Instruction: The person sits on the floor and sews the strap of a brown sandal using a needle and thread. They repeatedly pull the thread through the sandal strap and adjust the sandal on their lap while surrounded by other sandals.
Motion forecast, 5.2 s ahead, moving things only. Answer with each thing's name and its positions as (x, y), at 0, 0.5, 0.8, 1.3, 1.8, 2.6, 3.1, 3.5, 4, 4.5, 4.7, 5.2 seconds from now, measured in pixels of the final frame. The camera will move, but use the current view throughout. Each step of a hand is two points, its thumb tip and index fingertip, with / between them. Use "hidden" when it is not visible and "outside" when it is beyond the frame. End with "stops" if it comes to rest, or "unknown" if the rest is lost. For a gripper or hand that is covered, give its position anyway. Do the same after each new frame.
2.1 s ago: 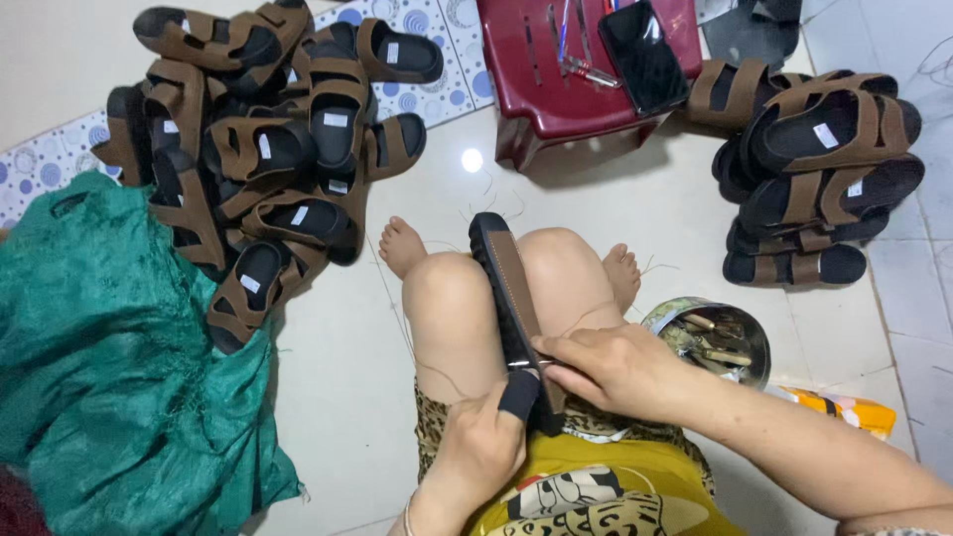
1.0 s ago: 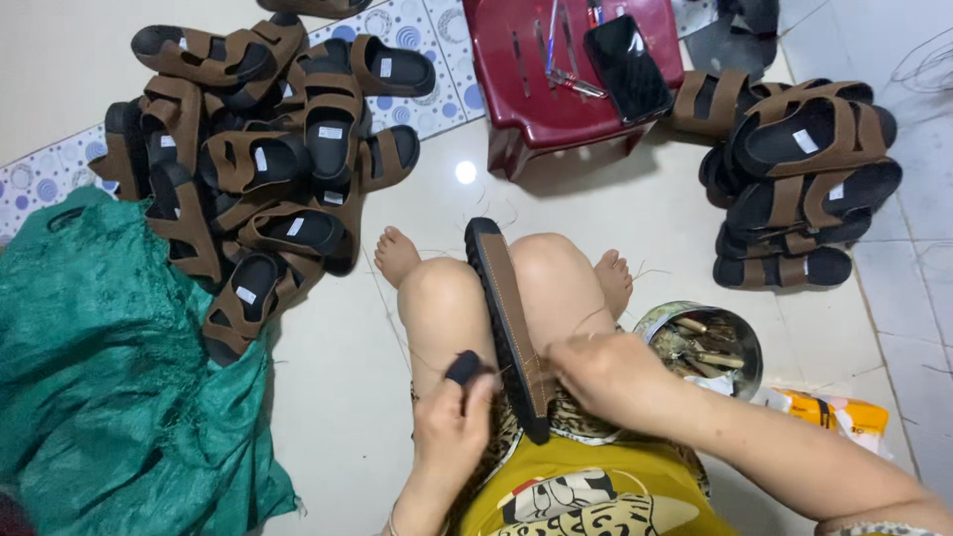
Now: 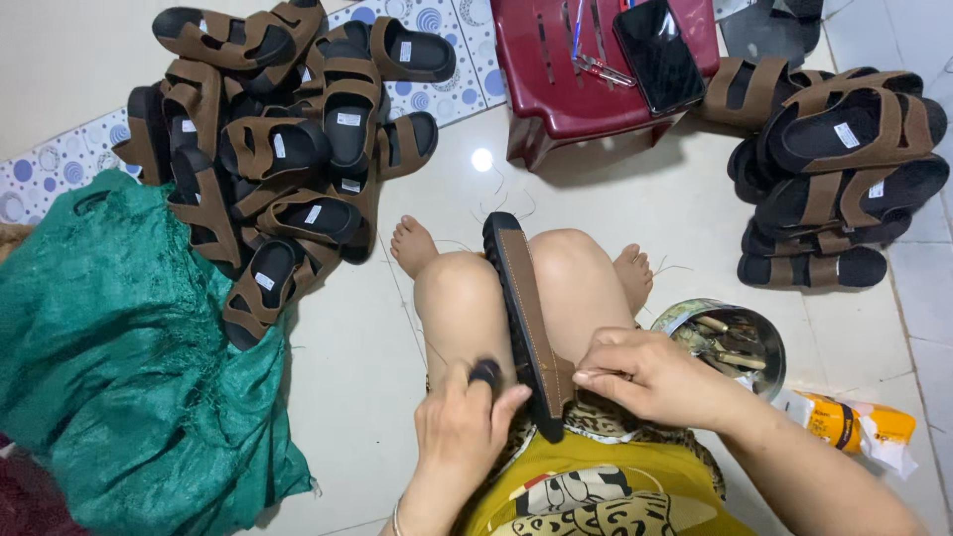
sewing awl needle: (588, 372) (610, 307) (652, 263) (559, 357) (554, 357) (547, 361) (615, 356) (557, 360) (582, 362) (613, 364) (613, 304) (699, 260)
brown sewing thread: (558, 366) (531, 405) (579, 334) (575, 331) (585, 324) (519, 372) (549, 358) (518, 355) (571, 332) (557, 361) (564, 331) (579, 335)
left hand: (522, 391)/(479, 407) (543, 452)/(497, 475) (337, 359)/(339, 375) (542, 409)/(511, 326) (553, 403)/(516, 327) (526, 384)/(522, 386) (486, 369)/(495, 360) (467, 361)/(468, 345) (476, 374)/(482, 346) (532, 393)/(482, 396) (545, 404)/(504, 419) (416, 421)/(430, 390)
right hand: (579, 382)/(583, 388) (583, 310)/(597, 355) (654, 294)/(645, 240) (586, 379)/(551, 354) (609, 374)/(554, 348) (555, 371)/(540, 342) (588, 381)/(586, 390) (590, 346)/(574, 342) (671, 276)/(659, 241) (579, 377)/(578, 386) (590, 310)/(579, 356) (683, 267)/(687, 218)

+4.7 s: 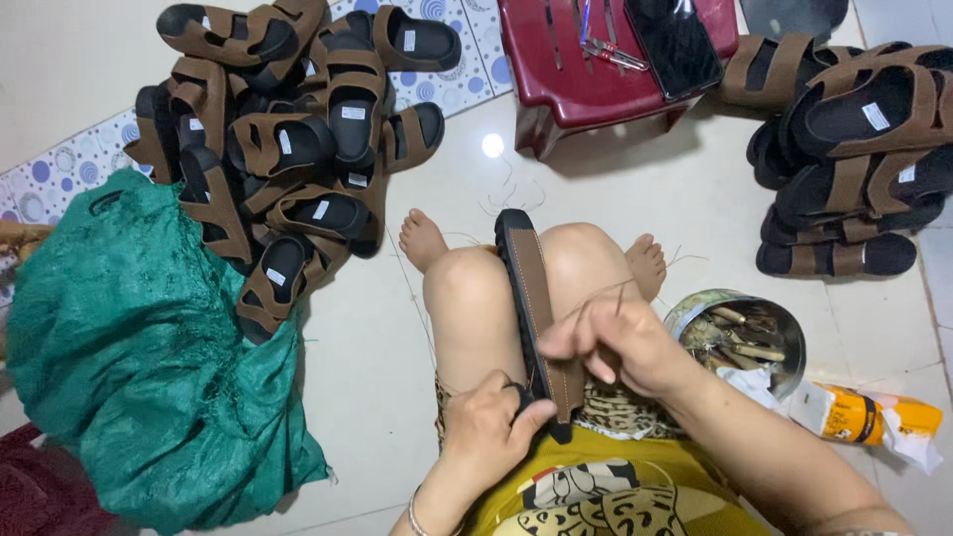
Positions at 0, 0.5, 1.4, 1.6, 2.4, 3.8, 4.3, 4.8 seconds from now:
brown sandal with black sole: (535, 323) (536, 329) (536, 318) (531, 313) (572, 347) (567, 358) (556, 351) (556, 358)
sewing awl needle: (619, 305) (713, 256) (564, 353) (551, 347) (586, 380) (609, 406) (616, 401) (624, 396)
brown sewing thread: (570, 331) (586, 334) (613, 313) (612, 305) (563, 398) (534, 391) (606, 359) (538, 379)
left hand: (551, 404)/(511, 417) (422, 419)/(436, 388) (560, 398)/(512, 304) (554, 394)/(501, 298) (544, 414)/(528, 425) (484, 393)/(480, 369) (517, 413)/(478, 442) (469, 344)/(489, 362)
right hand: (596, 312)/(584, 358) (696, 264)/(700, 213) (622, 375)/(563, 348) (555, 369)/(565, 341) (603, 392)/(584, 356) (620, 407)/(636, 404) (737, 236)/(740, 236) (605, 417)/(586, 365)

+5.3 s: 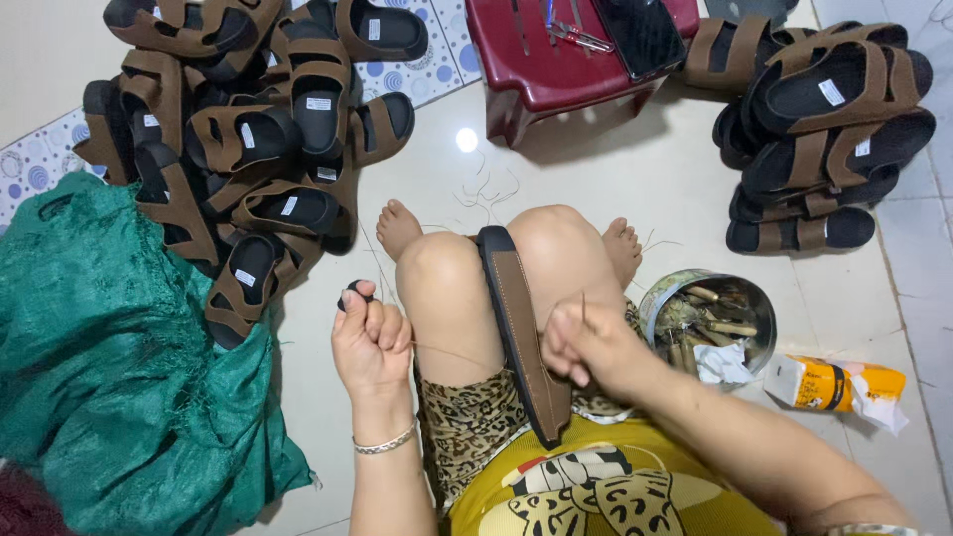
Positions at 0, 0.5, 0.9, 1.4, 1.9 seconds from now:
sewing awl needle: (582, 310) (565, 340) (553, 362) (530, 360) (543, 363)
brown sewing thread: (469, 360) (478, 367) (596, 327) (598, 314) (517, 385)
left hand: (347, 291)/(369, 287) (392, 344)/(387, 323) (538, 400)/(504, 324) (542, 397)/(502, 330) (506, 379)/(508, 372)
right hand: (560, 314)/(561, 357) (603, 357)/(566, 323) (589, 376)/(546, 358) (535, 374)/(538, 356) (552, 377)/(540, 341)

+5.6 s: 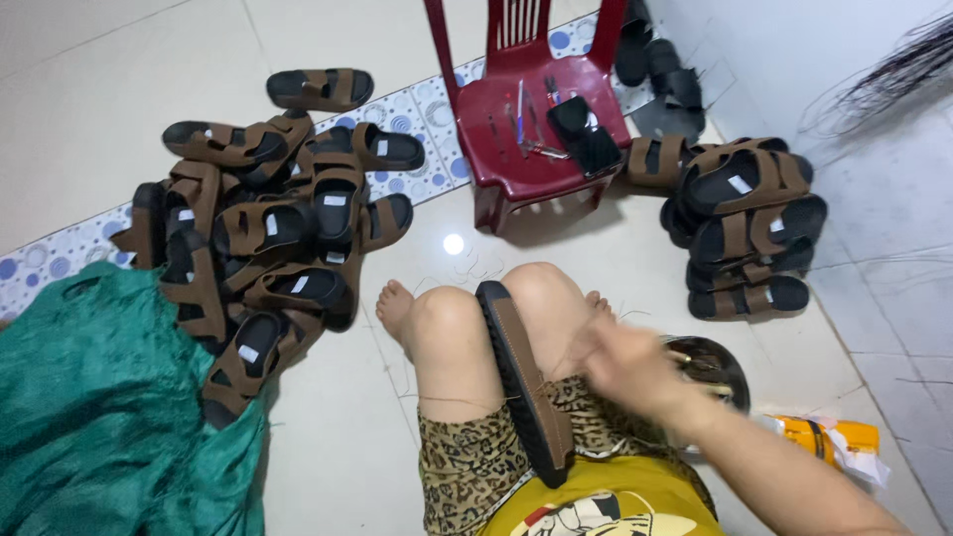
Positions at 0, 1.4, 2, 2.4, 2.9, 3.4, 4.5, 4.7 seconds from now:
brown sandal with black sole: (524, 383) (514, 387) (513, 382) (506, 376) (517, 379) (512, 374) (514, 381) (514, 385)
sewing awl needle: hidden (634, 303) (534, 401) (529, 397) (523, 392) (581, 371) (679, 271) (723, 240)
brown sewing thread: (499, 398) (475, 415) (564, 355) (565, 347) (509, 411) (476, 401) (541, 381) (491, 406)
left hand: outside/(409, 510) (340, 392)/(329, 403) (523, 438)/(485, 366) (527, 428)/(484, 366) (492, 416)/(492, 411) (427, 403)/(417, 389) (373, 424)/(371, 427) (364, 433)/(362, 419)
right hand: (588, 345)/(585, 341) (616, 323)/(609, 280) (574, 405)/(534, 395) (536, 416)/(531, 392) (533, 399)/(522, 370) (567, 393)/(559, 391) (658, 263)/(658, 265) (694, 242)/(692, 223)

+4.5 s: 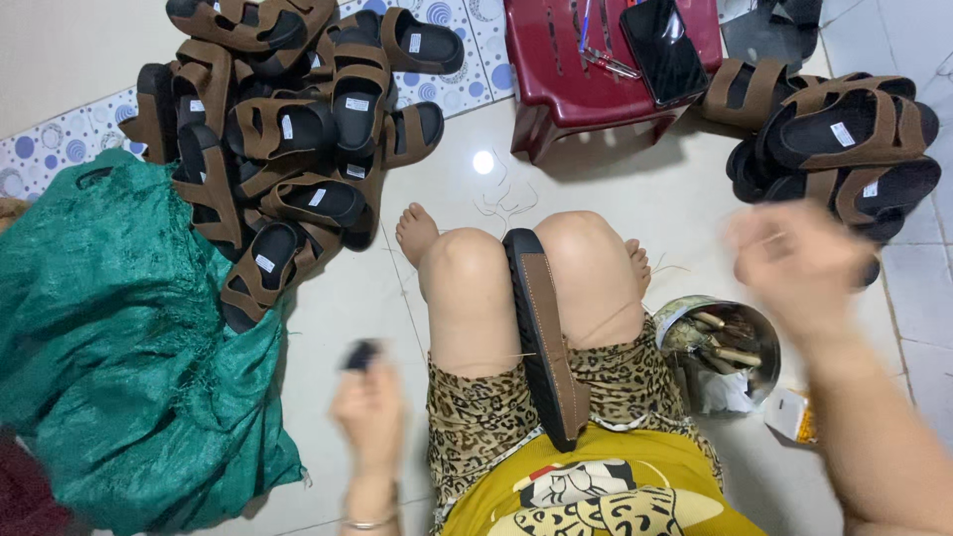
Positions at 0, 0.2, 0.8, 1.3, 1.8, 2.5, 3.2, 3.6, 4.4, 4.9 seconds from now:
sewing awl needle: (764, 243) (836, 213) (600, 356) (631, 303) (568, 350) (561, 354) (553, 353) (657, 333) (596, 352) (595, 351)
brown sewing thread: (573, 344) (516, 364) (555, 358) (546, 383) (526, 360) (617, 308) (536, 367) (505, 354) (486, 365) (596, 325)
spool of orange-brown thread: hidden hidden hidden hidden hidden hidden hidden hidden (477, 210) (455, 179)
left hand: (388, 360)/(386, 362) (379, 370)/(377, 355) (547, 404)/(505, 374) (552, 424)/(515, 452) (486, 363)/(466, 327) (557, 387)/(524, 318) (528, 365)/(534, 354) (442, 346)/(432, 341) (94, 481)/(38, 460) (493, 364)/(499, 337)
right hand: (739, 229)/(738, 230) (794, 209)/(800, 185) (584, 368)/(594, 378) (607, 300)/(615, 345) (601, 372)/(566, 343) (614, 372)/(565, 343) (576, 367)/(556, 328) (654, 353)/(625, 315) (619, 347)/(602, 332) (803, 211)/(810, 187)

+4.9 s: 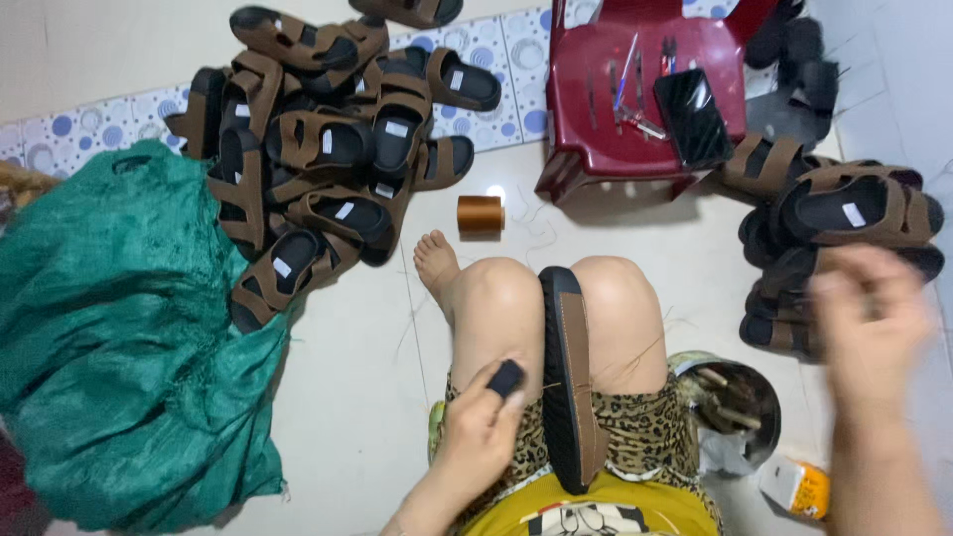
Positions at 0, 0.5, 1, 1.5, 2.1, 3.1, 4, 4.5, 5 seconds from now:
sewing awl needle: (613, 394) (612, 393) (639, 437) (610, 411) (581, 386) (572, 378) (654, 362) (634, 356) (726, 298)
brown sewing thread: (619, 368) (553, 390) (523, 354) (504, 370) (557, 390) (548, 389) (527, 369) (532, 373) (608, 360)
left hand: (516, 395)/(524, 368) (526, 412)/(505, 428) (443, 317)/(446, 292) (373, 312)/(386, 329) (560, 420)/(530, 331) (544, 406)/(525, 394) (580, 407)/(576, 438) (612, 451)/(581, 457) (528, 374)/(530, 350)
right hand: (826, 282)/(835, 261) (625, 422)/(603, 378) (634, 436)/(626, 446) (652, 343)/(648, 348) (620, 402)/(582, 377) (588, 390)/(573, 358) (622, 371)/(619, 382) (612, 377)/(614, 393) (700, 295)/(696, 296)

